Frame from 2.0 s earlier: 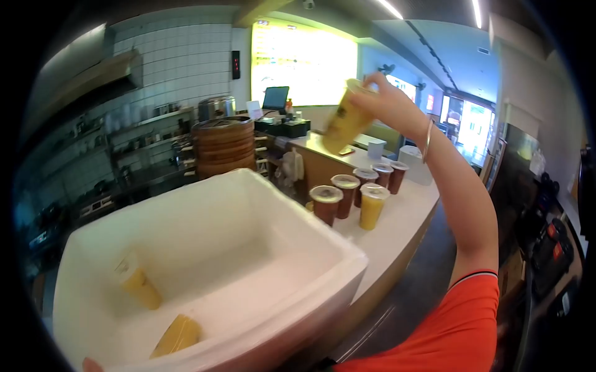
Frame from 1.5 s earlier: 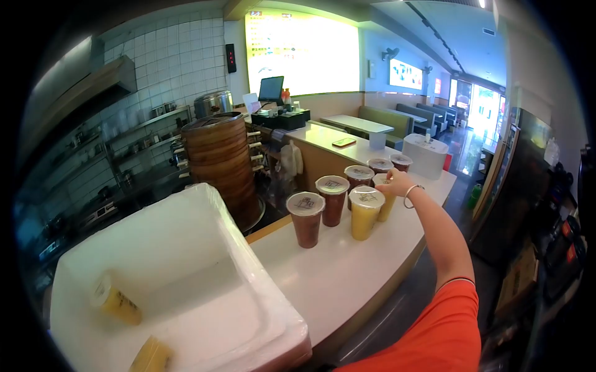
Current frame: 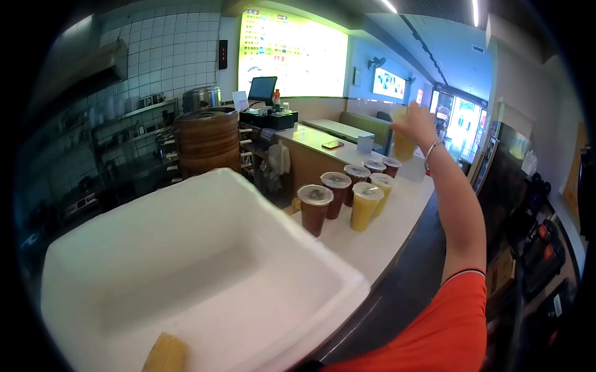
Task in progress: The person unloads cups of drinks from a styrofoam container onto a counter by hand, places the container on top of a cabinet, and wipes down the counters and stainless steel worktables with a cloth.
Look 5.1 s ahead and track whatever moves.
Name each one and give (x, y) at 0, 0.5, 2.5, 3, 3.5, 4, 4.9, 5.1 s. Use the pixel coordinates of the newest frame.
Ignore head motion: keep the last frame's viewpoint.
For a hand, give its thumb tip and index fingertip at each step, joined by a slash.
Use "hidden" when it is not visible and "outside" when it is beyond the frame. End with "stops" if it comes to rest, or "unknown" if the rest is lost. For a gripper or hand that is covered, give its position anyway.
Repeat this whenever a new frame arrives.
sealed cup of yellow drink: (301, 227) (393, 185) stops
sealed cup of yellow drink: (166, 355) (166, 355) hidden (410, 181) stops
white styrofoam container: (140, 299) (178, 274) hidden (215, 330) (132, 333) (544, 203) (524, 145) (525, 144)
brown cloth: hidden hidden hidden outside (435, 364) (481, 315) (489, 195) (482, 197)

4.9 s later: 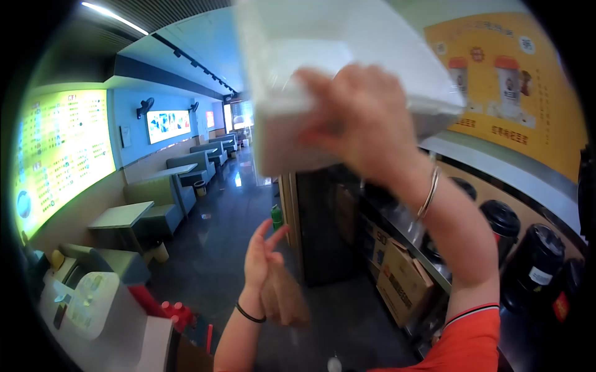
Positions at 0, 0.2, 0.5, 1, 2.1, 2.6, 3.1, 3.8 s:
white styrofoam container: (335, 79) (337, 87) (301, 80) (260, 83) (283, 74) (286, 99) hidden hidden
brown cloth: (284, 298) (280, 271) (245, 248) hidden hidden hidden (314, 239) outside
left hand: (252, 235)/(266, 221) (261, 227)/(266, 221) (228, 228)/(232, 227) (235, 199)/(239, 200) (264, 180)/(269, 183) (277, 193)/(280, 197) (292, 239)/(298, 240) (381, 343)/(382, 348)
right hand: (316, 130)/(305, 77) (310, 71)/(310, 44) (276, 64)/(274, 52) (236, 74)/(232, 68) (280, 75)/(292, 64) (286, 110)/(290, 101) (315, 258)/(316, 254) outside

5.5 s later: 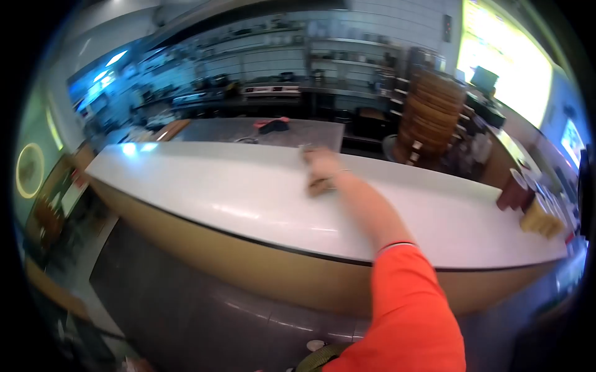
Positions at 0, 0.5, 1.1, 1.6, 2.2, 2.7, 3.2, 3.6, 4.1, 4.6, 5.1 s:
brown cloth: hidden hidden (359, 210) (353, 208) (148, 167) (111, 166) (98, 163) (88, 164) (105, 148) (107, 153) (137, 129)

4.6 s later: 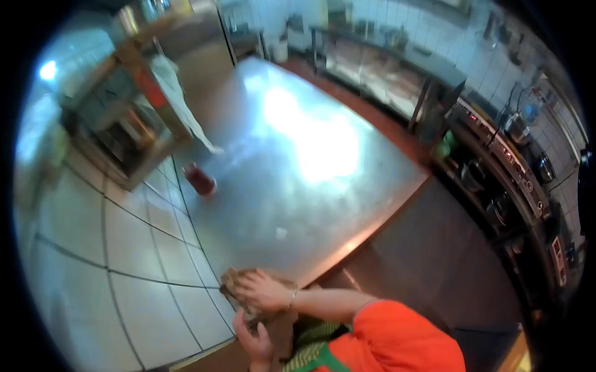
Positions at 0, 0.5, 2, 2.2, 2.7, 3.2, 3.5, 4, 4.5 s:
brown cloth: (247, 293) (375, 166) (397, 142) (353, 137) (212, 168) (406, 153) (341, 124) (426, 239) (309, 174)
sealed cup of dark red drink: (199, 179) (199, 179) (198, 179) (196, 182) (186, 172) (200, 189) (210, 171) (201, 177) (201, 177)
left hand: (261, 322)/(242, 309) (278, 268)/(270, 256) (196, 166)/(184, 160) (186, 171)/(179, 170) (181, 162)/(174, 163) (193, 177)/(186, 176) (217, 169)/(207, 156) (270, 213)/(266, 198) (260, 274)/(250, 263)
right hand: (254, 296)/(242, 284) (406, 156)/(404, 153) (389, 123)/(388, 123) (352, 135)/(346, 134) (218, 171)/(211, 173) (397, 128)/(399, 128) (337, 128)/(331, 124) (417, 225)/(411, 226) (312, 190)/(309, 176)

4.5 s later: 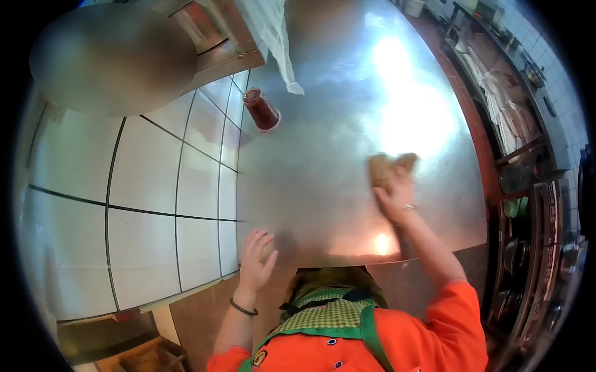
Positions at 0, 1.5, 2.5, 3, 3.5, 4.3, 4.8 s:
brown cloth: (389, 173) outside outside outside outside hidden hidden
left hand: (273, 255)/(270, 239) (408, 360)/(414, 360) outside outside outside unknown
right hand: (381, 192)/(388, 175) outside unknown

